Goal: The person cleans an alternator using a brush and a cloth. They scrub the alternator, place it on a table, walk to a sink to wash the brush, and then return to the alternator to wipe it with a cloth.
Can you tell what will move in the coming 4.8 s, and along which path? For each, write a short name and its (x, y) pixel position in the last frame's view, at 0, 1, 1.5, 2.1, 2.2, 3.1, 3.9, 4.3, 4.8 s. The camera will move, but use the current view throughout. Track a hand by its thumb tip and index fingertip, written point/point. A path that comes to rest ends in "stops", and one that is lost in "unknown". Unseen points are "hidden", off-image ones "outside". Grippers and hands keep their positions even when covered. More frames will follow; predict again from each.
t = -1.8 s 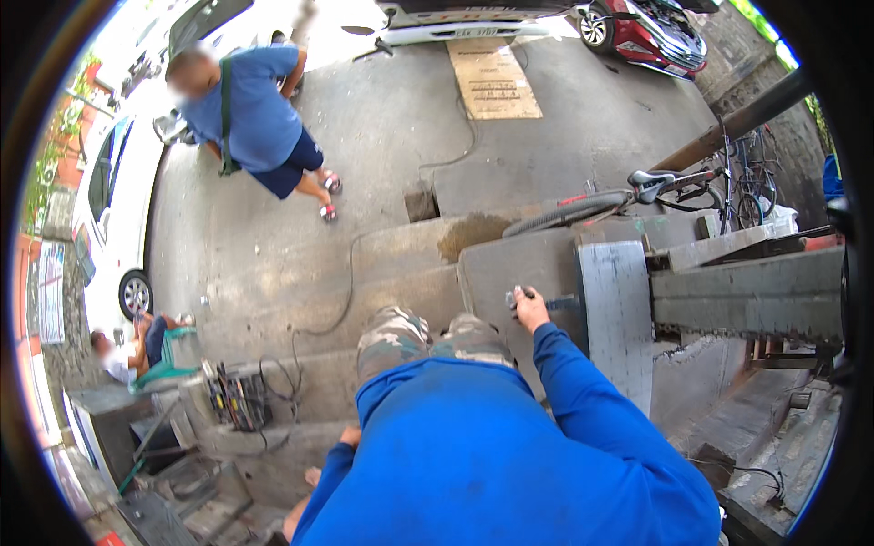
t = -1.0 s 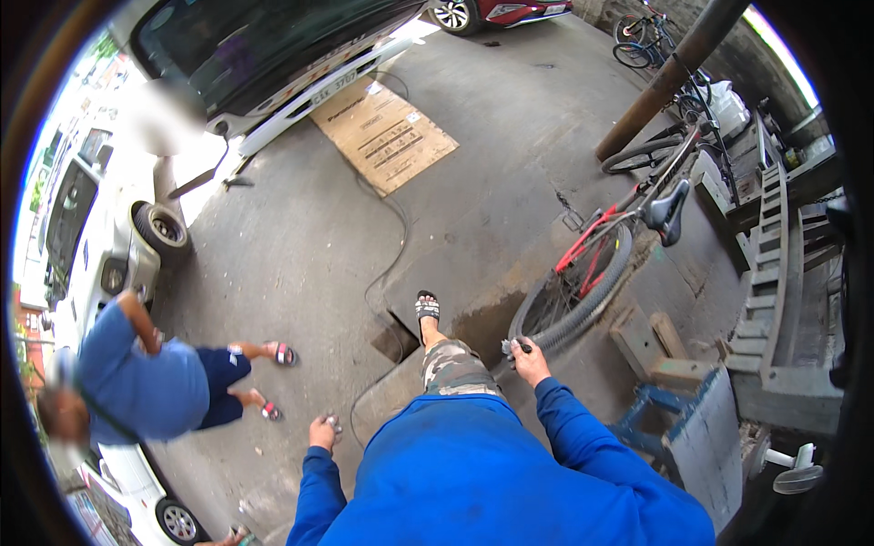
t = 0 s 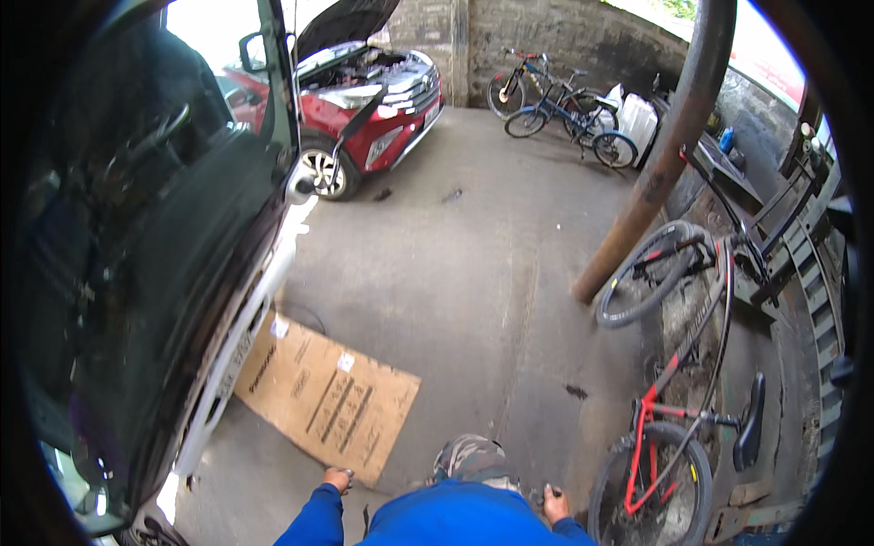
green-handled paintbrush: (552, 493) (537, 268) (546, 242) (585, 209) (593, 211) (684, 181) (715, 160) (714, 179) (712, 188)
left hand: (350, 472)/(352, 473) (396, 244)/(398, 248) (454, 178)/(449, 184) (525, 155)/(523, 161) (541, 152)/(540, 157) (615, 152)/(613, 155) (706, 137)/(712, 145) (713, 163)/(712, 172) (708, 179)/(707, 185)
right hand: (548, 486)/(545, 493) (533, 258)/(538, 273) (545, 233)/(544, 247) (585, 203)/(583, 211) (592, 206)/(590, 213) (689, 179)/(684, 186) (714, 158)/(715, 161) (713, 176)/(712, 180) (710, 185)/(710, 188)

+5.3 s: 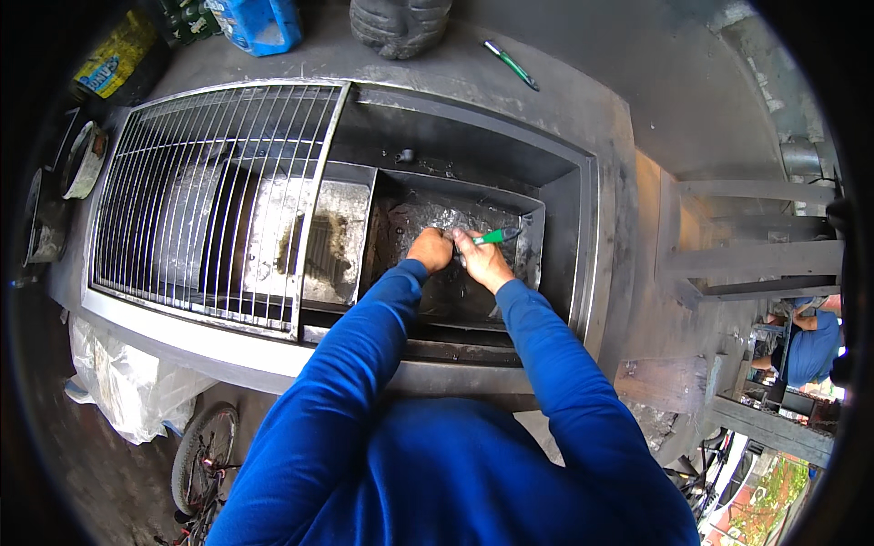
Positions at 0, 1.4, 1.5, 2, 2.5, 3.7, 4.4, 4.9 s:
green-handled paintbrush: (489, 238) (491, 232) (485, 229) (482, 233) (468, 227) (455, 272) (495, 236) (461, 247)
left hand: (451, 229)/(443, 239) (437, 218)/(424, 225) (436, 217)/(439, 227) (429, 209)/(431, 217) (407, 183)/(457, 204) (375, 196)/(407, 215) (384, 201)/(408, 219) (444, 214)/(459, 221)
right hand: (455, 232)/(455, 242) (474, 222)/(482, 223) (463, 224)/(465, 227) (466, 225)/(480, 222) (455, 222)/(456, 221) (438, 264)/(435, 254) (472, 223)/(473, 223) (444, 237)/(442, 224)

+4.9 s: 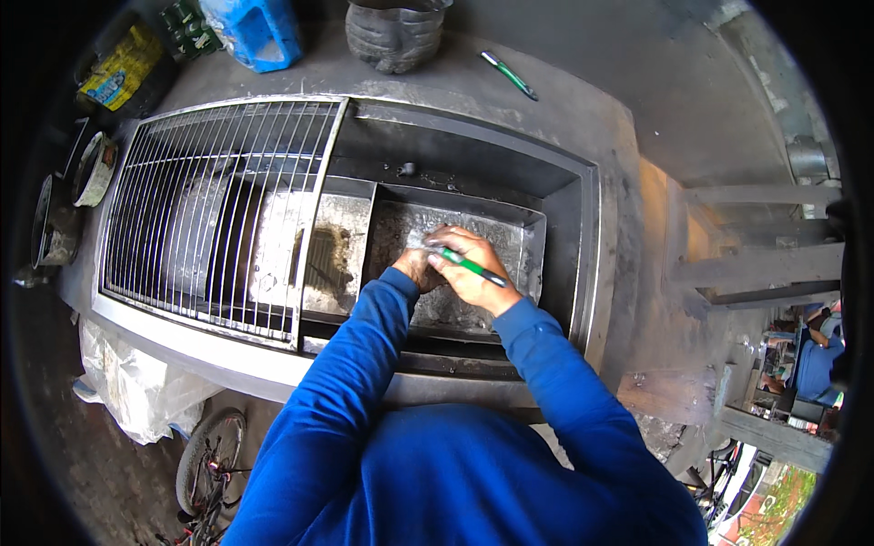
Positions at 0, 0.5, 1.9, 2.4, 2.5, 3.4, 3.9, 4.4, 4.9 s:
green-handled paintbrush: (460, 261) (481, 235) (510, 240) (491, 228) (473, 230) (459, 249) (468, 252) (479, 262) (488, 258)
left hand: (444, 227)/(460, 234) (448, 228)/(454, 232) (446, 232)/(447, 236) (441, 227)/(454, 244) (440, 225)/(457, 242) (396, 219)/(440, 227) (402, 216)/(447, 231) (385, 205)/(413, 222) (375, 207)/(408, 223)
right hand: (443, 251)/(441, 238) (455, 239)/(456, 231) (487, 232)/(493, 232) (466, 221)/(465, 225) (454, 228)/(458, 230) (436, 243)/(439, 243) (436, 252)/(441, 253) (448, 261)/(450, 262) (456, 255)/(461, 258)

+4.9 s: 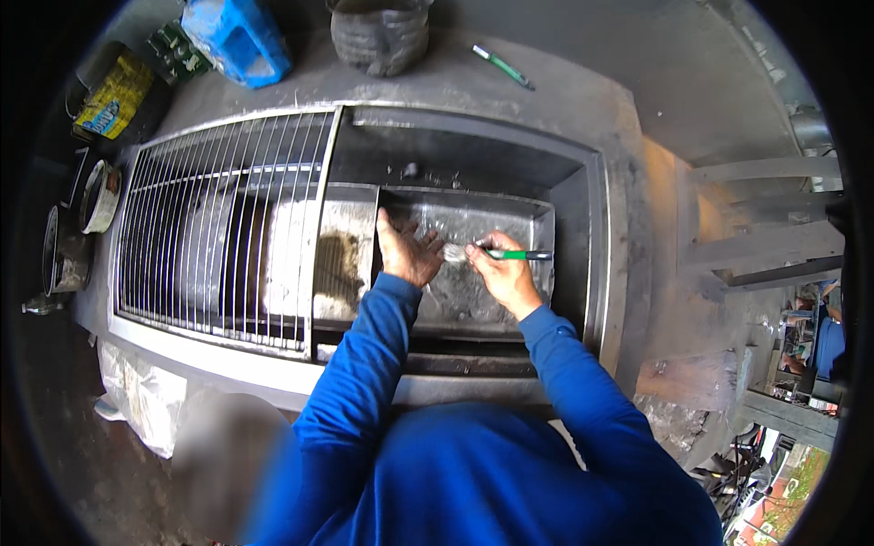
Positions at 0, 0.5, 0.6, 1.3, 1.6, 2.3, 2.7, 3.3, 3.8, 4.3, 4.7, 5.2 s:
green-handled paintbrush: (497, 254) (500, 252) (520, 246) (489, 239) (512, 240) (503, 241) (489, 224) (502, 211) (513, 238) (486, 218) (502, 214) (479, 242)
left hand: (380, 212)/(416, 224) (380, 208)/(423, 220) (377, 208)/(422, 217) (392, 200)/(450, 218) (403, 205)/(447, 228) (418, 206)/(459, 231) (441, 219)/(475, 245) (446, 222)/(480, 250) (460, 239)/(445, 236) (454, 244)/(432, 225) (460, 241)/(441, 220) (452, 230)/(479, 244)
right hand: (464, 253)/(470, 256) (472, 251)/(476, 253) (495, 235)/(499, 241) (463, 236)/(472, 239) (487, 225)/(486, 236) (490, 230)/(500, 238) (460, 209)/(464, 223) (468, 200)/(478, 217) (487, 224)/(486, 236) (457, 214)/(462, 235) (479, 211)/(490, 237) (457, 228)/(463, 240)

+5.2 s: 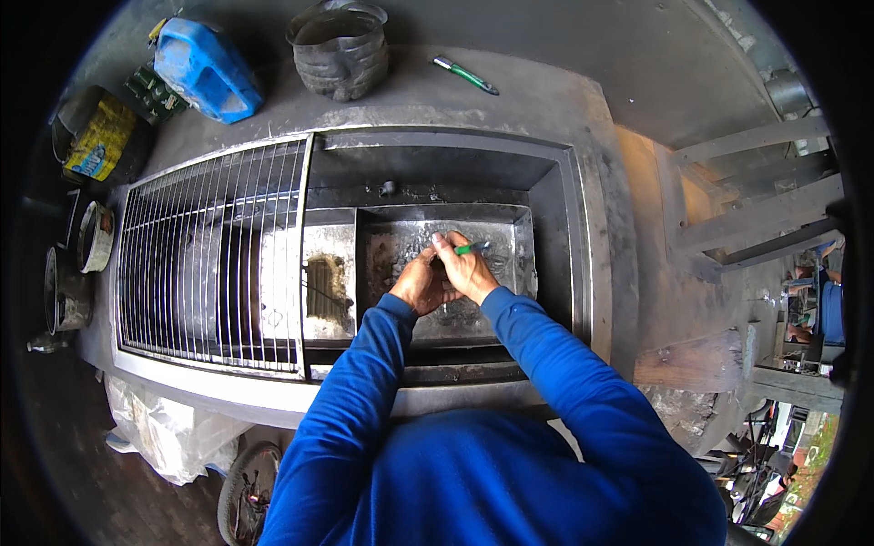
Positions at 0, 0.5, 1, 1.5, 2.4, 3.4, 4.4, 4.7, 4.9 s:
green-handled paintbrush: (460, 251) (482, 252) (405, 286) (417, 287) (405, 298) (420, 301) (441, 297) (410, 275) (445, 267)
left hand: (433, 242)/(462, 253) (427, 255)/(422, 274) (413, 254)/(405, 261) (421, 249)/(419, 267) (404, 262)/(414, 272) (420, 246)/(438, 258) (426, 238)/(428, 247) (399, 229)/(391, 251) (458, 236)/(423, 240)
right hand: (437, 240)/(445, 251) (468, 245)/(481, 239) (490, 238)/(493, 226) (438, 255)/(451, 268) (462, 265)/(469, 256) (430, 265)/(429, 246) (470, 204)/(429, 215) (473, 219)/(419, 236) (488, 211)/(450, 224)

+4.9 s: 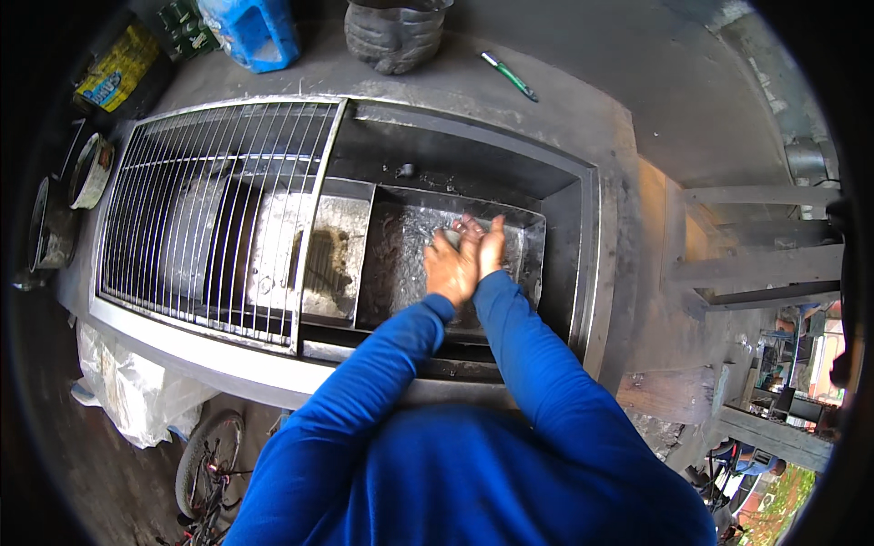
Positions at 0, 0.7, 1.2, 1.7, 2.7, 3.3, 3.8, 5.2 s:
green-handled paintbrush: (452, 259) (409, 291) (451, 274) hidden hidden (443, 268) (463, 290) (546, 201)
left hand: (472, 231)/(433, 229) (416, 247)/(417, 244) (440, 233)/(443, 234) (433, 280)/(422, 260) (429, 236)/(435, 253) (436, 227)/(449, 242) (423, 249)/(434, 258) (444, 268)/(451, 279)
right hand: (503, 212)/(461, 217) (480, 249)/(487, 255) (446, 271)/(454, 254) (480, 287)/(479, 287) (479, 285)/(488, 284) (443, 284)/(448, 281) (463, 309)/(472, 303) (539, 231)/(548, 225)

